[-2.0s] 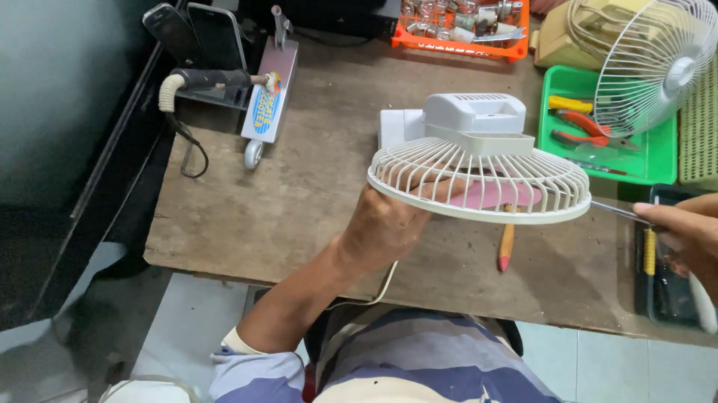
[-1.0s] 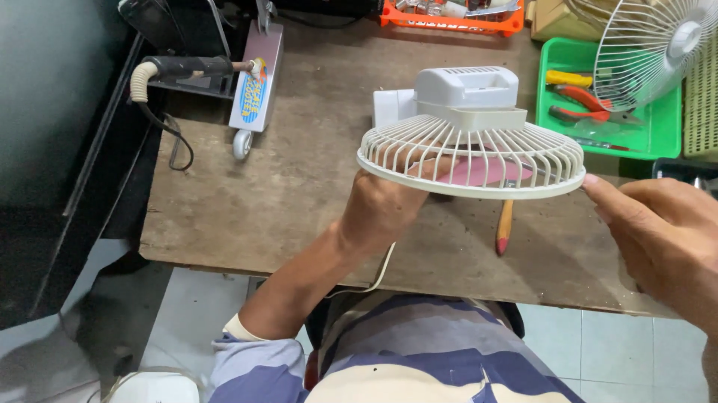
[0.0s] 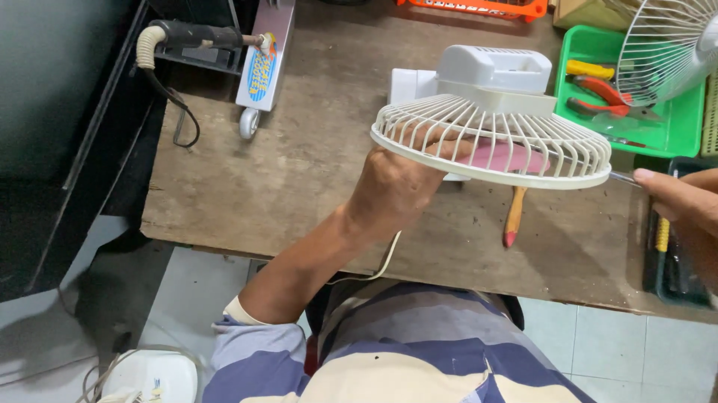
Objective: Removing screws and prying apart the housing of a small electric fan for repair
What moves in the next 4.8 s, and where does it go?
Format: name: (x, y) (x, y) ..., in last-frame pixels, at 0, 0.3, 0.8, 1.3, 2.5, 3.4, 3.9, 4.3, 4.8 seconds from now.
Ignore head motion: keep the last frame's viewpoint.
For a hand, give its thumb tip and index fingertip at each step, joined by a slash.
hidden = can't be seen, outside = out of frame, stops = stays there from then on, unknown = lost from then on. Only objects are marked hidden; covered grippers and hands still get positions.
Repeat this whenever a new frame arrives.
small white fan with pink blades: (489, 118) (491, 115) (491, 114) (498, 112) (485, 100) (460, 104) (441, 110) (466, 106) (466, 105)
long screwdriver with olive handle: (630, 179) (615, 178) (596, 182) (595, 184) (573, 144) (507, 202) (513, 192) (511, 194) (516, 201)
left hand: (453, 147)/(473, 143) (450, 146)/(472, 140) (450, 144)/(471, 141) (471, 137)/(487, 129) (437, 140)/(418, 108) (445, 136)/(417, 100) (405, 113)/(402, 96) (467, 138)/(429, 96) (469, 139)/(434, 100)
right hand: (651, 215)/(649, 171) (627, 175)/(649, 227) (631, 214)/(608, 180) (615, 210)/(595, 180) (572, 158)/(574, 138) (512, 234)/(522, 203) (525, 216)/(524, 194) (518, 213)/(517, 192) (518, 210)/(517, 191)

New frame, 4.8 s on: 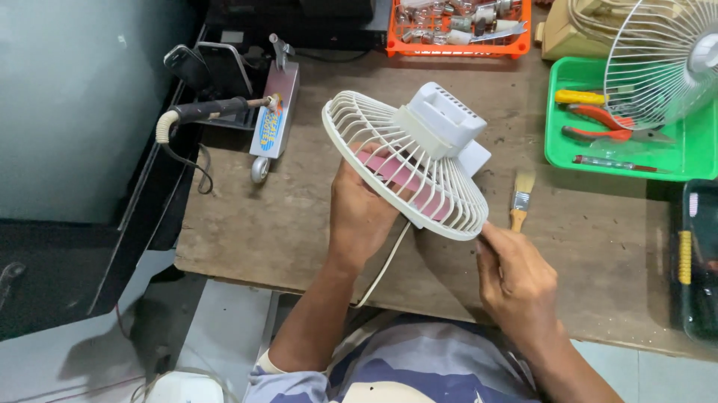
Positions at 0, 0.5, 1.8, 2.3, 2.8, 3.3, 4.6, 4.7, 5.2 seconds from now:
small white fan with pink blades: (413, 154) (414, 153) (432, 158) (436, 153) (436, 156) (440, 157) (420, 165) stops
long screwdriver with olive handle: (482, 235) (480, 242) (488, 238) (484, 242) (480, 248) (483, 247) (495, 246) (494, 244) (493, 253)
left hand: (422, 182)/(392, 149) (375, 205)/(297, 121) (368, 137)/(430, 123) (408, 108)/(421, 111) (409, 110)/(417, 113) (415, 111)/(415, 118) (348, 211)/(335, 175) (407, 218)/(382, 163) (411, 182)/(398, 158)
right hand: (485, 243)/(482, 226) (478, 245)/(475, 229) (478, 248)/(480, 224) (476, 250)/(476, 229) (471, 255)/(470, 237) (473, 256)/(474, 237) (485, 259)/(484, 237) (486, 256)/(485, 235) (483, 263)/(486, 243)

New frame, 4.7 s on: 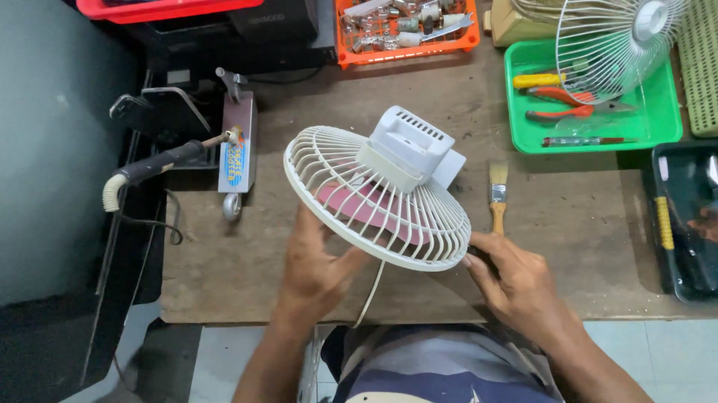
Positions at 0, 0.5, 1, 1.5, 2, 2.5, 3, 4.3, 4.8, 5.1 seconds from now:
small white fan with pink blades: (385, 184) (390, 185) (423, 142) (435, 121) (444, 103) (442, 100) (406, 109) (376, 141) stops
long screwdriver with olive handle: (473, 250) (475, 253) (571, 224) (562, 201) (574, 202) stops
left hand: (380, 241)/(347, 187) (378, 203)/(362, 179) (397, 147)/(405, 138) (398, 109)/(409, 116) (391, 100)/(375, 94) (440, 135)/(400, 58) (410, 167)/(354, 75) (347, 127)/(329, 127) (361, 173)/(325, 150) (363, 169)/(336, 144)
right hand: (469, 260)/(465, 238) (469, 264)/(469, 243) (585, 247)/(582, 235) (565, 215)/(574, 194) (528, 115)/(522, 89) (457, 164)/(494, 135) (370, 204)/(417, 164) (374, 243)/(414, 210) (369, 246)/(406, 212) (411, 206)/(448, 115)

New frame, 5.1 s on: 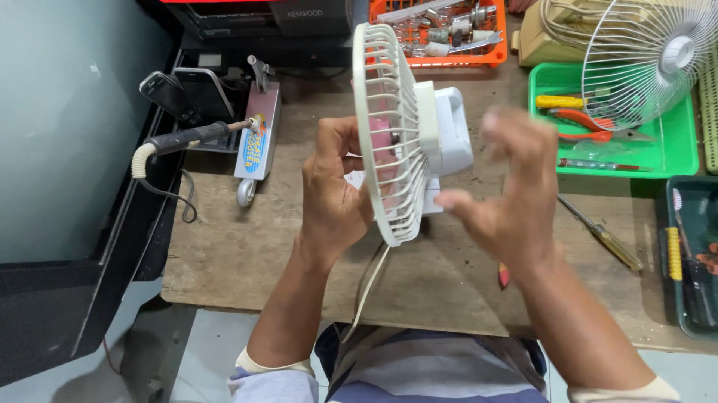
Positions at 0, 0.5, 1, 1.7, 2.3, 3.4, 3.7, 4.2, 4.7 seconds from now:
small white fan with pink blades: (408, 137) (450, 131) (478, 140) (457, 138) (431, 140) (417, 133) (430, 134) (408, 120) (380, 117)
left hand: (397, 165)/(370, 139) (412, 161)/(396, 89) (432, 168)/(483, 101) (438, 180)/(456, 87) (428, 171)/(425, 77) (415, 177)/(419, 108) (418, 183)/(404, 86) (371, 169)/(399, 123) (307, 175)/(342, 98)
right hand: (439, 207)/(485, 123) (516, 139)/(503, 71) (535, 92)/(496, 77) (506, 89)/(464, 83) (506, 91)/(476, 105) (464, 143)/(469, 88) (471, 153)/(476, 89) (428, 164)/(477, 88) (388, 178)/(448, 98)

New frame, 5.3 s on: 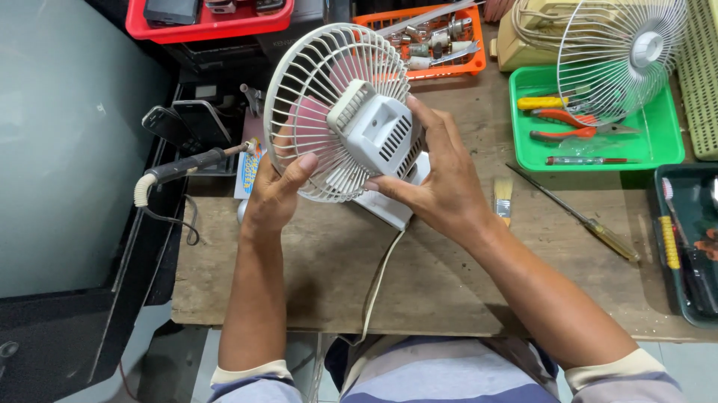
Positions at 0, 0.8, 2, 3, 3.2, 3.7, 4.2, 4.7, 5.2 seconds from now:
small white fan with pink blades: (355, 125) (352, 127) (330, 123) (324, 128) (328, 127) (332, 127) (322, 133) stops
long screwdriver with olive handle: (576, 215) (576, 215) (576, 215) (576, 215) (592, 214) (553, 231) stops
round white front fan grille: (622, 56) (622, 56) (622, 56) (622, 56) (622, 56) (622, 56) (657, 15) (666, 8) outside
left hand: (311, 155)/(315, 110) (297, 201)/(307, 180) unknown
right hand: (371, 187)/(410, 98) (495, 215)/(507, 202) (523, 238)/(529, 235) (706, 222)/(708, 214) (620, 220)/(623, 215) (632, 147)/(629, 142) (624, 126)/(591, 95) (656, 70)/(689, 26) (607, 74)/outside

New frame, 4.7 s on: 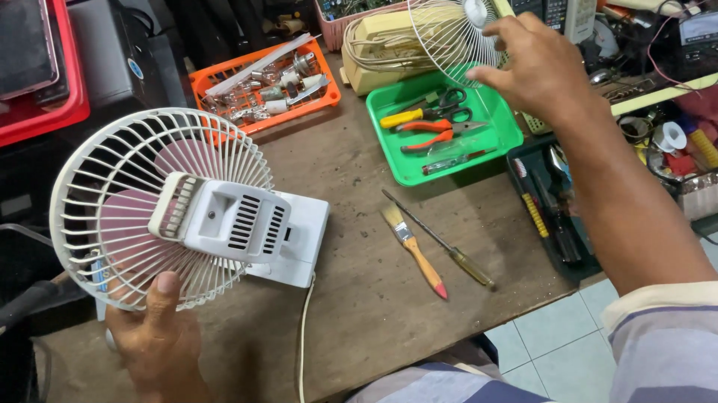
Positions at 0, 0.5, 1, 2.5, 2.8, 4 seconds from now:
round white front fan grille: (458, 25) (450, 19) (451, 2) (472, 23) (449, 37) (443, 64)
left hand: (160, 285)/(166, 274) (164, 277)/(132, 268) (172, 284)/(152, 281) (167, 272)/(139, 265) (168, 276)/(140, 267) (177, 280)/(146, 246)
right hand: (471, 76)/(483, 34) (436, 87)/outside (431, 81)/outside (439, 101)/(464, 6) (426, 114)/(446, 30) (478, 152)/(471, 154)

